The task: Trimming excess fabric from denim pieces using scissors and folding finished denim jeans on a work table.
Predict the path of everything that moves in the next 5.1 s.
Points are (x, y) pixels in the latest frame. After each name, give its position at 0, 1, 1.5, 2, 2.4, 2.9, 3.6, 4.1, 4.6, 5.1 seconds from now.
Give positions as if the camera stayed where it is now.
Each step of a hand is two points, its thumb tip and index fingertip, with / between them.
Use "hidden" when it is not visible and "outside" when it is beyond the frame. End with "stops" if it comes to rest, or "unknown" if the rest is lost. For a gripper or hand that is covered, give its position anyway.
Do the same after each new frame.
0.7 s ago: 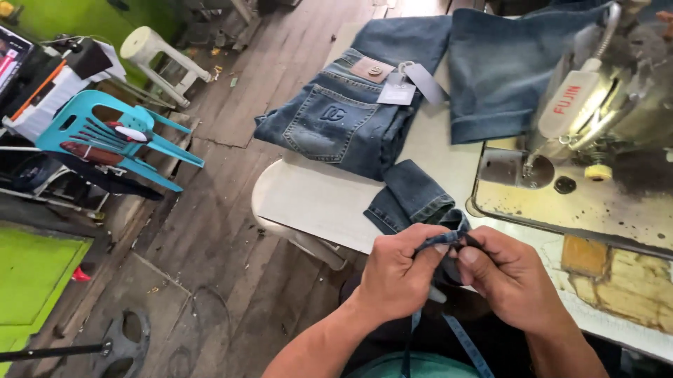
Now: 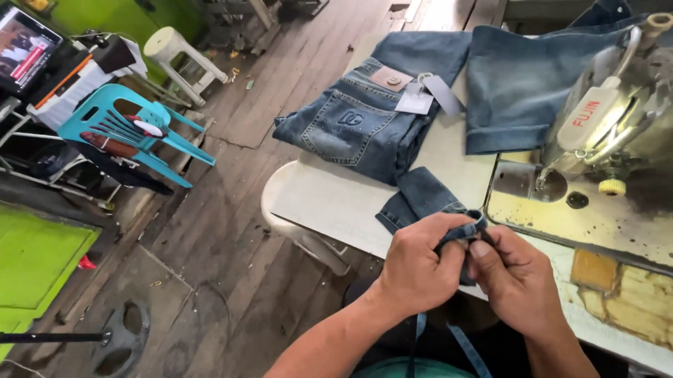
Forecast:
cut-off denim hem piece: (465, 233) (454, 228) (450, 246) (469, 236) (450, 238) (448, 237) (451, 244) (458, 244) (466, 248) (455, 244)
small black thread snips: (487, 237) (485, 230) (485, 238) (499, 235) (478, 239) (477, 241) (482, 248) (489, 249) (502, 245) (482, 246)
left hand: (454, 238)/(473, 226) (451, 228)/(460, 222) (444, 241)/(453, 234) (463, 238)/(476, 224) (450, 244)/(465, 234) (448, 238)/(456, 235) (447, 245)/(462, 232) (450, 242)/(468, 233) (460, 254)/(477, 244) (454, 243)/(465, 237)
right hand: (475, 245)/(473, 268) (474, 237)/(467, 248) (479, 241)/(474, 257) (487, 242)/(477, 250) (471, 245)/(464, 265) (467, 244)/(458, 256) (477, 242)/(468, 259) (481, 247)/(466, 249) (493, 251)/(477, 261) (476, 251)/(469, 264)

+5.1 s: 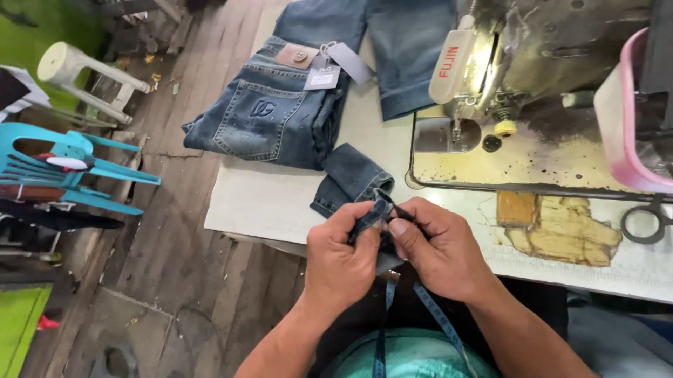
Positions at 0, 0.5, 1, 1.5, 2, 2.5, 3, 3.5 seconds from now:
cut-off denim hem piece: (375, 218) (377, 211) (387, 215) stops
small black thread snips: (402, 213) (404, 205) (414, 208) (407, 206) (416, 213) (411, 205) (417, 211) (417, 211)
left hand: (374, 218)/(384, 209) (370, 216)/(383, 202) (381, 217)/(394, 209) (374, 226)/(386, 209) (382, 216)/(394, 212) (383, 214)/(392, 207) (387, 213)/(402, 209) (387, 213)/(397, 201)
right hand: (395, 220)/(394, 234) (394, 215)/(392, 231) (404, 216)/(400, 236) (402, 218)/(402, 234) (404, 217)/(400, 232) (405, 209)/(401, 234) (409, 212)/(403, 226) (410, 214)/(412, 235)

